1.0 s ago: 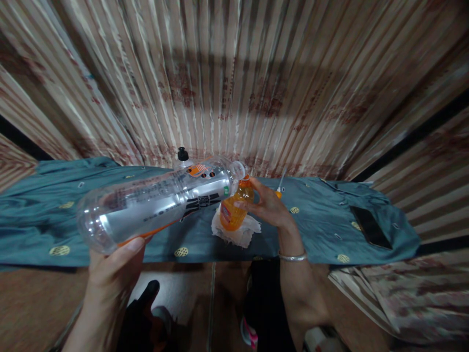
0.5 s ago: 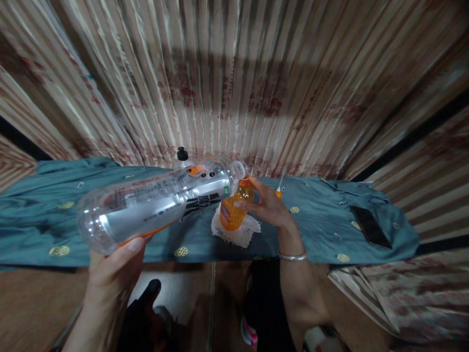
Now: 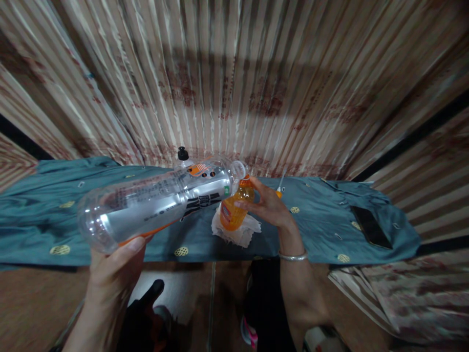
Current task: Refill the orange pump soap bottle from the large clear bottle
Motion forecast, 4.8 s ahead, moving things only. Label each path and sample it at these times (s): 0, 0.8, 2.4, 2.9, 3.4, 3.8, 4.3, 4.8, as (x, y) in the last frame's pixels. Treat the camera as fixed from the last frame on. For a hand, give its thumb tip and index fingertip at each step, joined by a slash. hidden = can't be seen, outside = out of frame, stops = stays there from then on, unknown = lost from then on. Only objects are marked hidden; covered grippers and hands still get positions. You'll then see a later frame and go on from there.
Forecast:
large clear bottle: (165, 200) (167, 200) hidden hidden (201, 207) (183, 197) (179, 199) (184, 201)
orange soap bottle: (237, 206) (236, 206) (233, 209) (233, 211) (234, 213) (234, 206) (220, 208) (220, 208)
right hand: (233, 204)/(236, 179) (233, 203)/(236, 180) (230, 204)/(233, 177) (229, 205)/(236, 175) (230, 203)/(237, 177) (229, 202)/(236, 177) (230, 200)/(262, 157) (157, 204)/(210, 160)

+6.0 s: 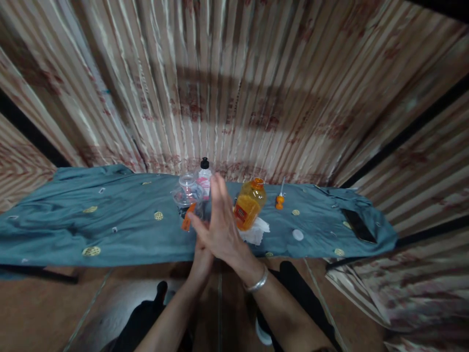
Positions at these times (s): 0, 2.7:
right hand: (191, 212)/(209, 173) (282, 203)/(278, 204)

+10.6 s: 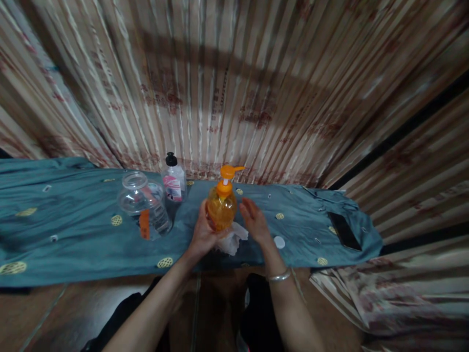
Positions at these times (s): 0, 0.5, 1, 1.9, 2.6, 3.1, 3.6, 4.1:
orange soap bottle: hidden (211, 214) (220, 217) (215, 215) (221, 211) (223, 199) (240, 206) (237, 203)
orange pump head: hidden (202, 185) (230, 190) (221, 178) (232, 169) (225, 169) (246, 178) (239, 174)
white paper tissue: (232, 239) (231, 236) (232, 235) (221, 212) (223, 194) (231, 208) (252, 203) (249, 216)
right hand: (238, 205)/(237, 198) (236, 223)/(234, 223) (225, 206)/(228, 213) (226, 199)/(224, 184) (227, 178)/(226, 188) (223, 210)/(237, 192) (237, 203)/(252, 181) (234, 217)/(245, 200)

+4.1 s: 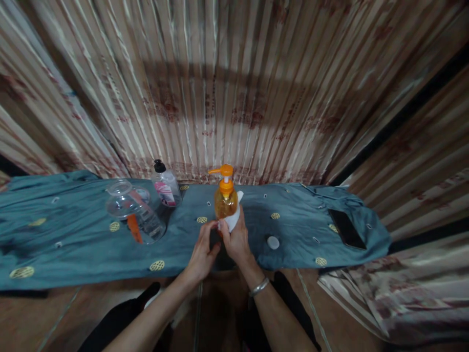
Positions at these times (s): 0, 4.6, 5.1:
orange soap bottle: (226, 205) (193, 213) (189, 205)
orange pump head: (226, 176) (182, 168) (176, 161)
white paper tissue: (233, 217) (219, 227) (194, 259)
left hand: (217, 243)/(218, 224) (199, 221)/(187, 214) (196, 214)/(182, 207)
right hand: (223, 219)/(235, 201) (219, 205)/(204, 210) (207, 224)/(189, 238)

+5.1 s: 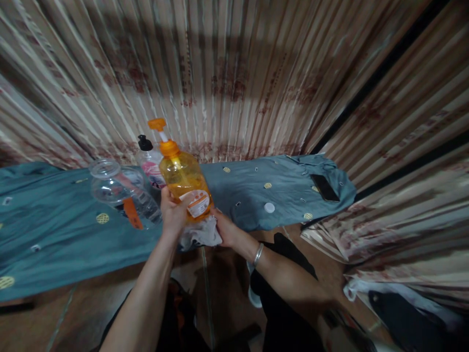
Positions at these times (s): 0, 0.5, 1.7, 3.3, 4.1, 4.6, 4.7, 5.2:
orange soap bottle: (185, 184) (183, 190) (188, 189) (196, 181) (205, 177) (231, 164) (234, 162) (248, 157)
orange pump head: (163, 135) (173, 147) (182, 146) (189, 144) (205, 142) (230, 130) (234, 129) (260, 127)
white paper tissue: (202, 233) (232, 189) (217, 218) (229, 214) stops
left hand: (195, 191)/(177, 187) (192, 198)/(172, 192) (197, 194)/(178, 189) (186, 194)/(185, 190) (197, 184)/(193, 180) (216, 185)/(212, 181) (217, 186)/(212, 182) (217, 192)/(211, 185)
right hand: (206, 201)/(189, 217) (227, 200)/(224, 188) (221, 221)/(215, 222) (185, 196)/(200, 172) unknown

